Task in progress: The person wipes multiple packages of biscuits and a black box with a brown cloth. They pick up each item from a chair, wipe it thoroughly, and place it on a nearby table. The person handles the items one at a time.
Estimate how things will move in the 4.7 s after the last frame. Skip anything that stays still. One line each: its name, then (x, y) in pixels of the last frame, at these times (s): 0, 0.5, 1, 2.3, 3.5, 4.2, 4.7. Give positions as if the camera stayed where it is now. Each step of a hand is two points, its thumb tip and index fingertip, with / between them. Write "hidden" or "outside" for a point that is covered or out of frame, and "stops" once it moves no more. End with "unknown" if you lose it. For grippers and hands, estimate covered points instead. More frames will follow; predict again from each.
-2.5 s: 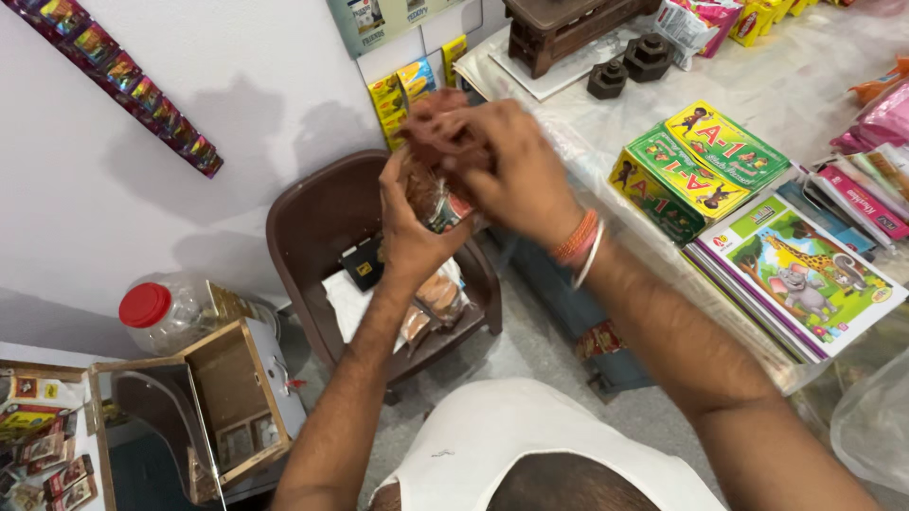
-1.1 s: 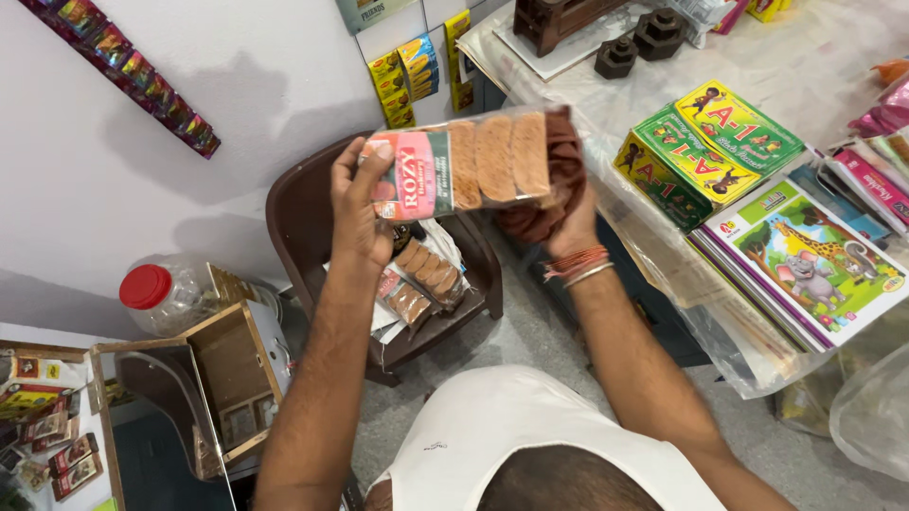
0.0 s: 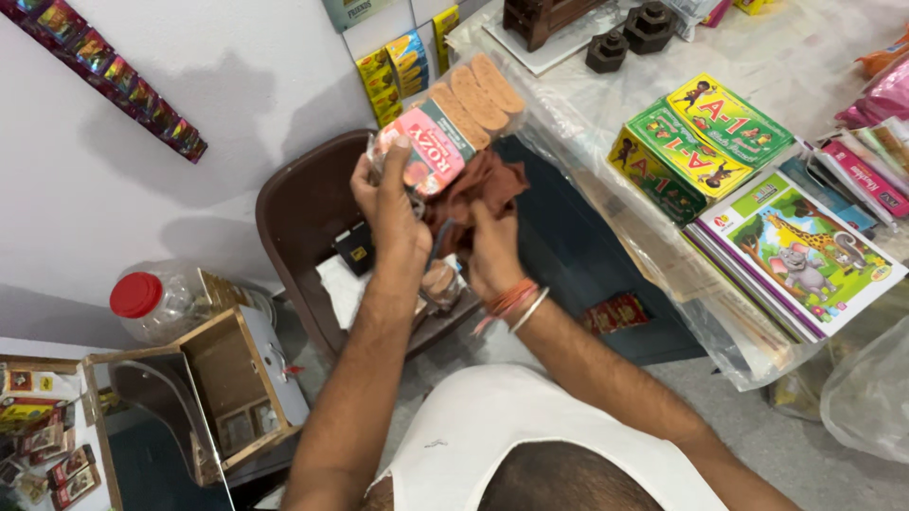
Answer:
Rozy biscuit package: (447, 125) (502, 150) (472, 169) (484, 135) (472, 118) (503, 163) (476, 147)
brown cloth: (476, 196) (477, 234) (566, 145) (560, 141) (528, 151) (553, 177) (525, 183)
left hand: (400, 146)/(381, 145) (432, 153)/(447, 150) (390, 163)/(405, 157) (456, 148)/(437, 143) (443, 115)/(449, 100) (469, 132)/(488, 134) (432, 120)/(451, 108)
right hand: (471, 199)/(478, 170) (507, 160)/(471, 156) (572, 153)/(531, 138) (559, 143)/(584, 129) (550, 143)/(537, 130) (585, 140)/(556, 127) (560, 156)/(550, 137)

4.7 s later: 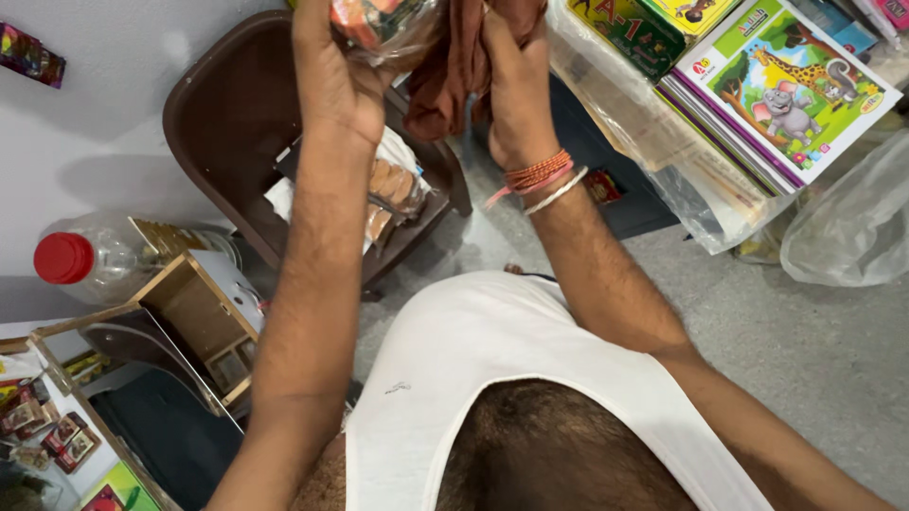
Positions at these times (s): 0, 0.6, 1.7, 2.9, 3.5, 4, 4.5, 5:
Rozy biscuit package: (386, 23) (395, 41) (418, 58) outside outside outside outside outside
brown cloth: (457, 64) (503, 26) outside outside (854, 81) (855, 92) stops
left hand: outside (347, 9)/(385, 9) (433, 81)/outside outside outside outside outside outside
right hand: (493, 18)/outside (520, 4)/outside (480, 12)/outside outside (904, 63)/outside outside outside outside

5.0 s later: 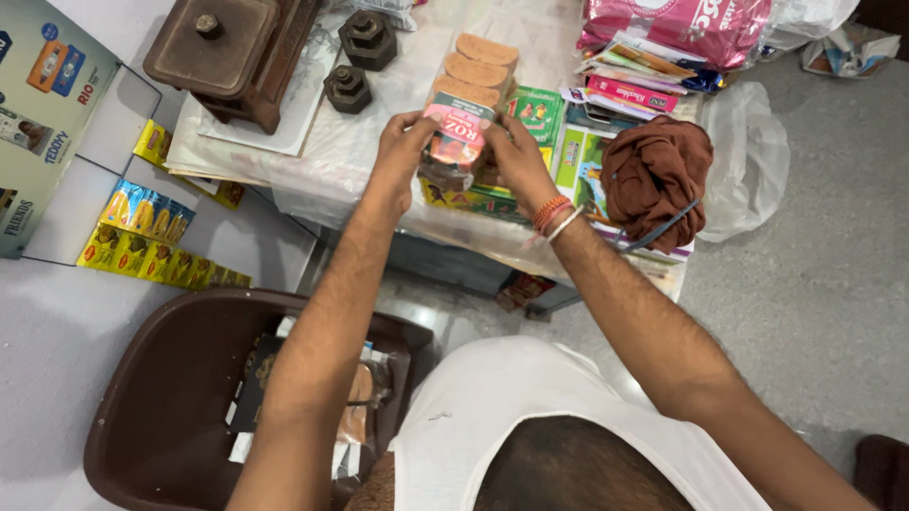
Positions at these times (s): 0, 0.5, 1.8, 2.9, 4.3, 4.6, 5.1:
Rozy biscuit package: (467, 109) (465, 107) (438, 130) stops
brown cloth: (656, 179) (656, 179) (656, 179) (656, 179) (656, 179) (656, 179) (625, 169)
clear biscuit package: (345, 381) (345, 381) (345, 381) (302, 403) (322, 395) (351, 358) (402, 325)
left hand: (434, 120)/(430, 115) (438, 127)/(441, 121) (409, 268)/(412, 258) (330, 415)/(335, 415) (325, 412)/(321, 401) (343, 381)/(341, 351) (383, 348)/(394, 311)
right hand: (487, 127)/(481, 119) (484, 122)/(476, 107) (431, 268)/(427, 249) (336, 406)/(333, 379) (357, 397)/(338, 368) (403, 370)/(385, 337) (568, 211)/(608, 167)

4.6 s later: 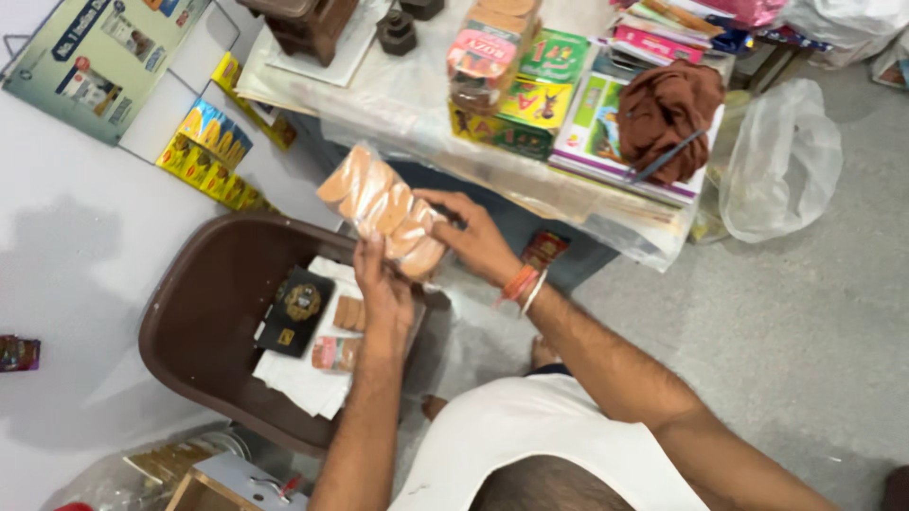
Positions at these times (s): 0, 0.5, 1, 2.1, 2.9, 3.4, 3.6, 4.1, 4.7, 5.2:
brown cloth: (668, 118) (671, 101) (628, 86) (393, 157) (434, 181) (435, 214) (437, 191) (434, 219) (435, 173) (452, 136)
clear biscuit package: (384, 210) (436, 176) (421, 159) (412, 234) (381, 204) (354, 196) (374, 202) (354, 193) (360, 178) (383, 204)
left hand: (373, 237)/(373, 223) (416, 191)/(429, 173) (408, 172)/(392, 159) (390, 205)/(371, 189) (373, 212)/(342, 199) (329, 212)/(339, 188) (348, 216)/(351, 193) (329, 197)/(332, 190) (332, 183)/(348, 172) (373, 226)/(342, 175)
right hand: (430, 226)/(418, 195) (610, 124)/(656, 74) (639, 96)/(658, 50) (403, 196)/(393, 139) (424, 161)/(439, 127) (426, 187)/(413, 177) (428, 158)/(419, 142) (423, 195)/(418, 173) (428, 161)/(423, 136) (449, 105)/(441, 88)

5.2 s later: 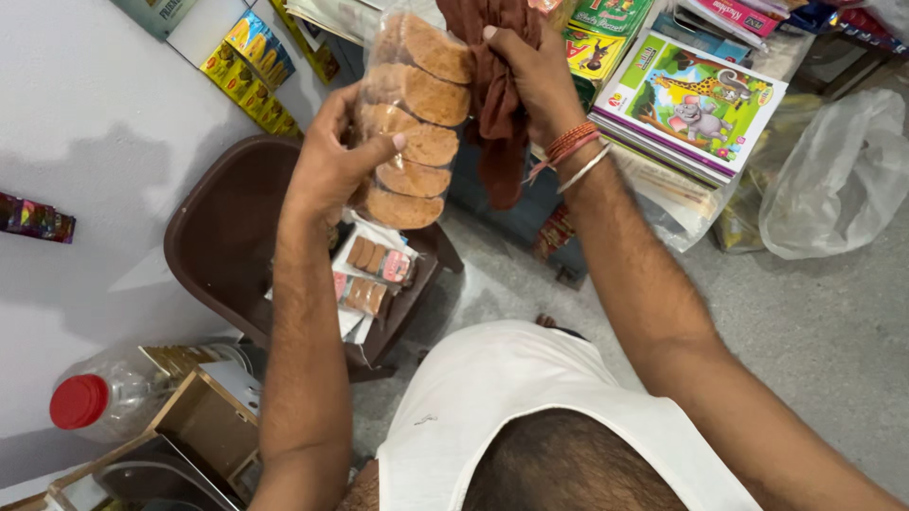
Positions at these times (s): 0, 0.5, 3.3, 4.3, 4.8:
brown cloth: (494, 82) (498, 95) hidden (479, 120) (479, 136)
clear biscuit package: (412, 122) (408, 120) (385, 176) (404, 133) (403, 132)
left hand: (399, 141)/(377, 88) (406, 160)/(364, 70) (362, 164)/(340, 154) (350, 96)/(386, 87) (350, 99)/(386, 90)
right hand: (495, 35)/(491, 18) (477, 30)/(484, 37) unknown

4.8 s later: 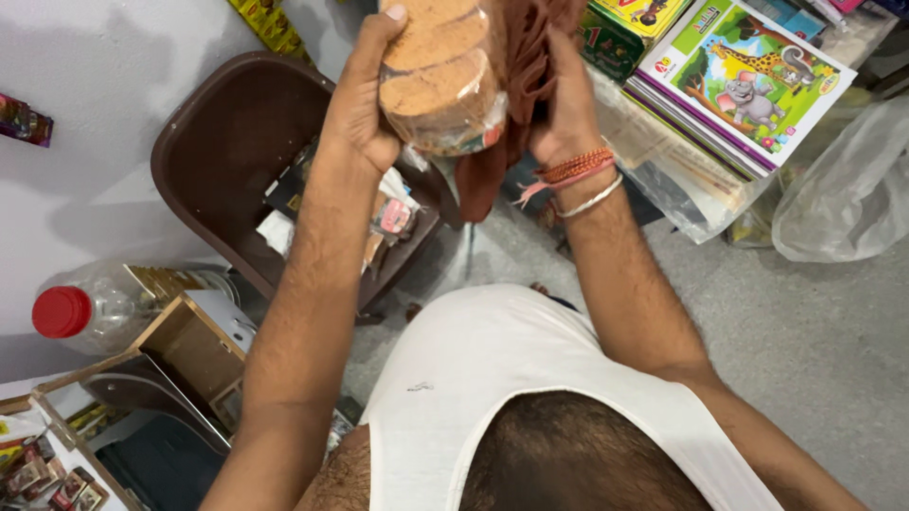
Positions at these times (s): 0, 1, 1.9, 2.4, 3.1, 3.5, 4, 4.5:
brown cloth: (523, 85) (519, 64) (469, 203) (661, 57) (770, 84) (814, 62) stops
clear biscuit package: (443, 68) (413, 24) (488, 57) (515, 44) outside outside outside outside
left hand: (391, 18)/(429, 15) (372, 14)/(395, 4) (422, 38)/(471, 40) (465, 21)/(501, 25) outside outside outside outside
right hand: (550, 31)/(513, 14) (518, 58)/(539, 16) (547, 56)/(503, 39) (725, 31)/(688, 6) (811, 45)/(834, 25) outside outside outside

